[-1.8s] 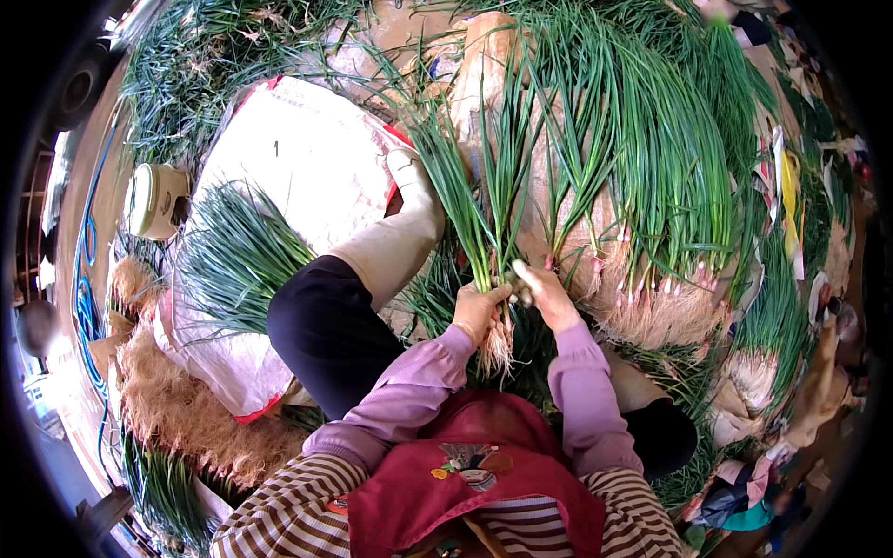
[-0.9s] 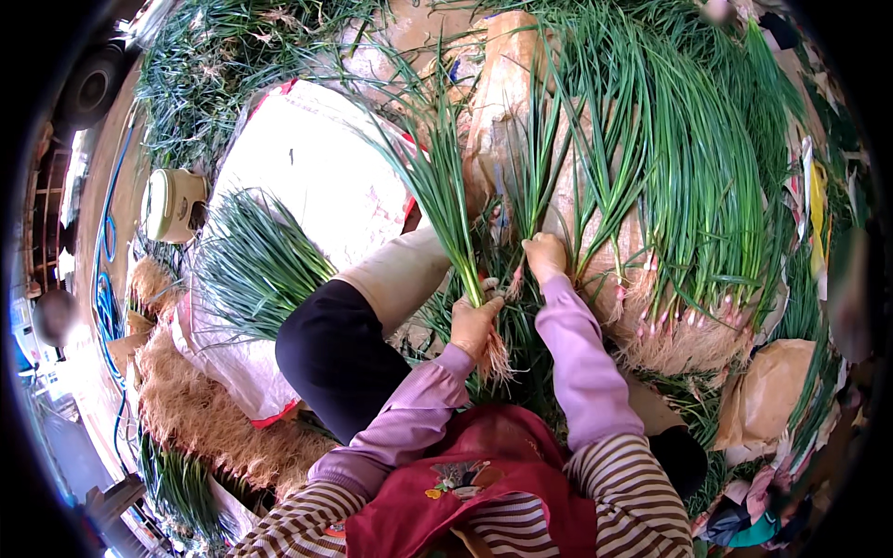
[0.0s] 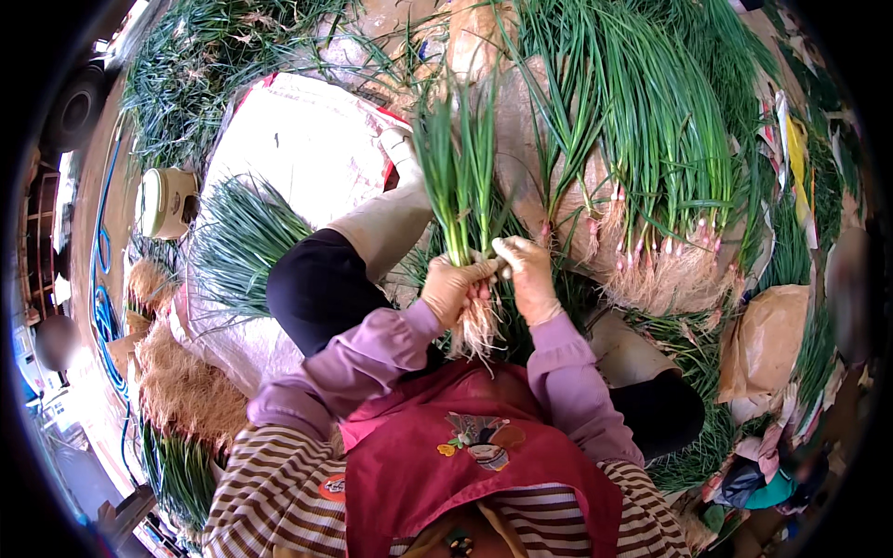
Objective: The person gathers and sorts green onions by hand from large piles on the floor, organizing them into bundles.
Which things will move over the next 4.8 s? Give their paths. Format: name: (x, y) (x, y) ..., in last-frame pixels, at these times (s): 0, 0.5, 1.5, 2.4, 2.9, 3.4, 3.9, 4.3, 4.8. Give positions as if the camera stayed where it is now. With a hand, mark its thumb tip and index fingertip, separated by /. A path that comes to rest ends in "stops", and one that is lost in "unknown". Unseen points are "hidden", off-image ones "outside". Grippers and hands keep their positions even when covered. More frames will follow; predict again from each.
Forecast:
bunch of green onions: (460, 216) (467, 214) (472, 201) (479, 200) (470, 195) (469, 193) (492, 200) (513, 200) (514, 211)
green onion: (554, 174) (554, 174) (554, 174) (515, 179) hidden hidden hidden hidden hidden
green onion: hidden hidden hidden hidden hidden hidden (613, 157) (607, 173) (566, 195)
left hand: (494, 264)/(490, 272) (500, 255)/(493, 261) (502, 244)/(501, 247) (514, 252)/(511, 252) (502, 248)/(500, 247) (502, 245)/(499, 238) (523, 253)/(518, 253) (545, 256)/(544, 251) (539, 273)/(537, 263)
right hand: (498, 244)/(493, 252) (500, 241)/(496, 247) (517, 249)/(527, 249) (524, 224)/(518, 243) (519, 309)/(525, 305) (519, 215)/(527, 219) (566, 234)/(584, 235) (589, 251)/(587, 248) (546, 234)/(547, 242)

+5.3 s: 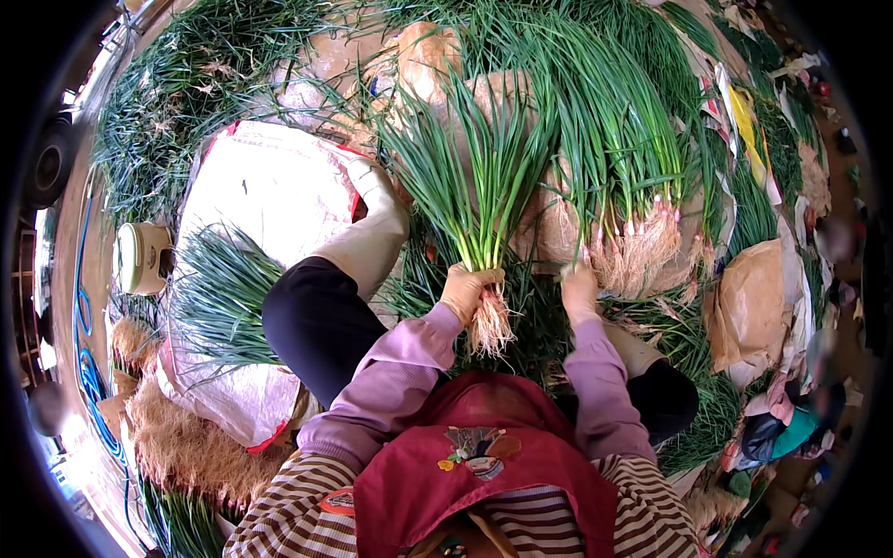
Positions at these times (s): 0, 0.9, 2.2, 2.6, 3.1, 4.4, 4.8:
bunch of green onions: (477, 223) (491, 227) (483, 230) (472, 221) (461, 214) (476, 215) (473, 214)
left hand: (501, 273)/(498, 266) (512, 280)/(510, 284) (498, 278)/(504, 280) (488, 277)/(492, 272) (483, 270)/(485, 260) (498, 275)/(499, 270) (496, 281)/(495, 273)
right hand: (566, 266)/(565, 275) (512, 264)/(516, 280) (523, 266)/(520, 278) (501, 226)/(494, 227) (499, 214)/(497, 218) (512, 264)/(504, 271) (514, 236)/(512, 244)

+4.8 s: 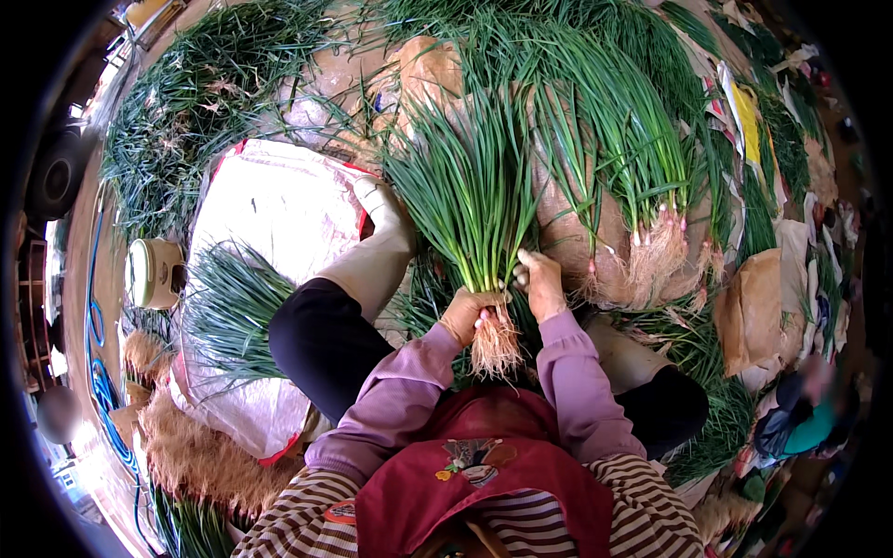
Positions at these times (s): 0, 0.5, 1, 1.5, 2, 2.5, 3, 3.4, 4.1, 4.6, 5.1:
bunch of green onions: (477, 230) (474, 240) (466, 243) (470, 245) (475, 244) (470, 233) (478, 240) (479, 240) (497, 247) stops
green onion: (592, 202) (592, 202) (592, 202) (592, 202) (592, 202) (592, 202) (559, 219) hidden hidden hidden hidden
left hand: (502, 297)/(501, 289) (499, 301)/(501, 293) (497, 295)/(496, 284) (494, 301)/(499, 295) (501, 299)/(506, 293) (501, 296)/(503, 279) (507, 299)/(511, 288) (510, 303)/(513, 286) (524, 306)/(535, 302) (526, 310)/(534, 299) (525, 314)/(531, 304)
right hand: (520, 251)/(518, 259) (519, 254)/(510, 254) (540, 284)/(551, 284) (517, 280)/(513, 302) (526, 320)/(529, 316) (547, 336)/(548, 333) (544, 256)/(542, 263) (543, 291)/(554, 292) (530, 337)/(537, 333) (527, 334)/(530, 336) (530, 326)/(528, 323)

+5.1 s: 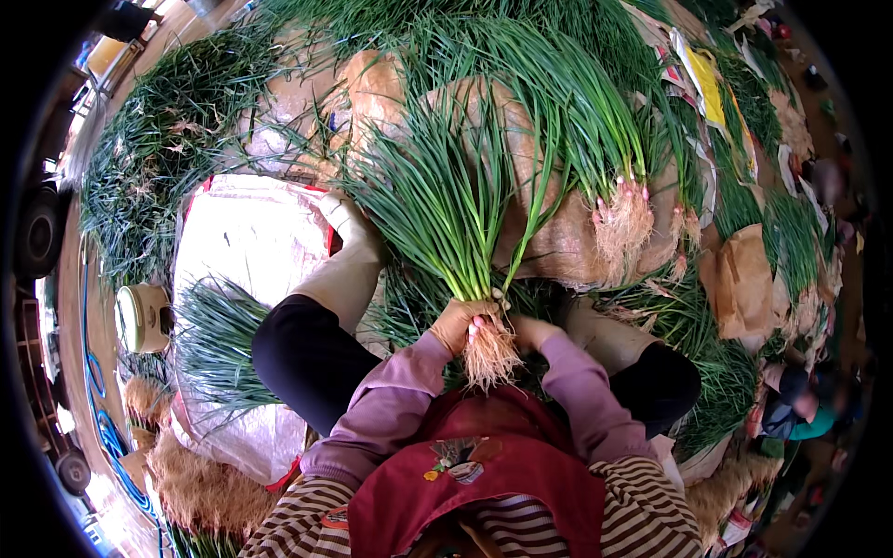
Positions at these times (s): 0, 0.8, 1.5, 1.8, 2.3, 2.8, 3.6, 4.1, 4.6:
bunch of green onions: (460, 246) (458, 252) (449, 250) (433, 250) (441, 243) (450, 249) (437, 242) (442, 245) (444, 246)
green onion: hidden hidden hidden hidden (515, 203) (496, 218) hidden hidden hidden
left hand: (493, 307)/(499, 297) (485, 307)/(493, 314) (482, 308)/(490, 313) (465, 308)/(474, 289) (481, 297)/(493, 292) (472, 302)/(481, 313) (469, 302)/(480, 281) (479, 292)/(491, 288) (478, 297)/(489, 293)
right hand: (506, 319)/(505, 316) (519, 254)/(509, 259) (493, 265)/(494, 270) (558, 249)/(563, 252) (518, 252)/(519, 255) (505, 254)/(491, 264) (598, 219)/(605, 222) (528, 292)/(535, 289) (500, 281)/(503, 281)

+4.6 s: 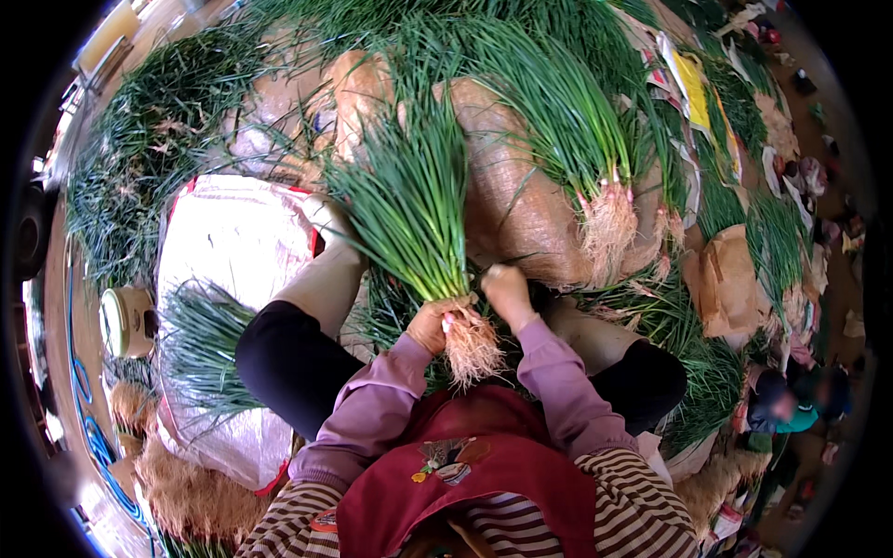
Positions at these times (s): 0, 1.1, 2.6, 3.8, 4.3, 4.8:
left hand: (463, 299)/(475, 296) (462, 298)/(467, 277) (468, 296)/(479, 286) (456, 304)/(471, 299) stops
right hand: (485, 283)/(488, 284) (559, 225)/(565, 228) (525, 274)/(527, 274) (501, 276)/(499, 282) (504, 274)/(511, 277) (551, 257)/(542, 258)

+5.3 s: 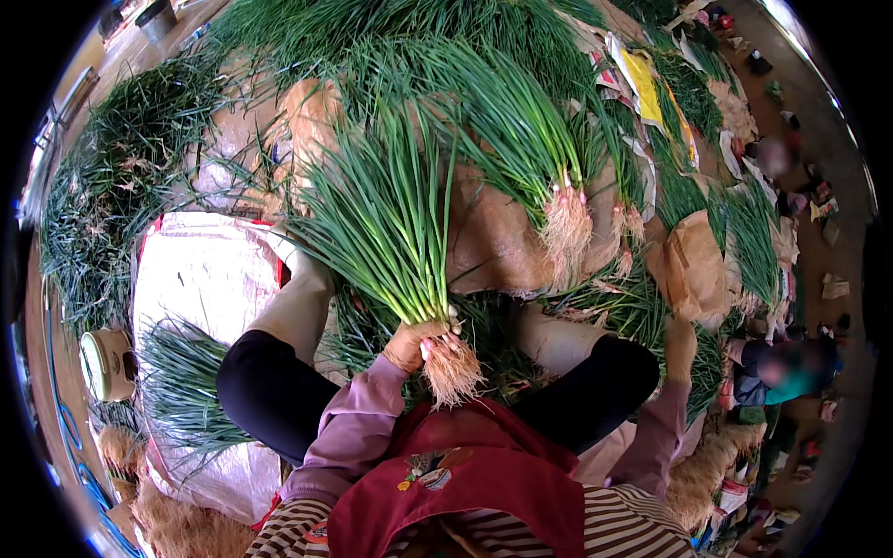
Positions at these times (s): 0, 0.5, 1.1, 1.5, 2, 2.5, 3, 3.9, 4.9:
loose pile of green onions: (533, 139) (533, 139) (533, 139) (533, 139) (543, 137) (519, 140) (503, 146) stops
left hand: (444, 325)/(452, 312) (442, 312)/(455, 297) (442, 319)/(453, 322) (450, 335)/(463, 320) (431, 336)/(442, 311) (427, 317)/(439, 292) (430, 307)/(447, 286) (434, 312)/(447, 317) (440, 319)/(444, 314)
right hand: (670, 316)/(675, 313) (492, 281)/(503, 278) (462, 301)/(465, 306) (483, 286)/(489, 285) (578, 190)/(587, 161) (557, 214)/(561, 200) (528, 214)/(533, 215) (466, 265)/(465, 277) (472, 322)/(477, 322)

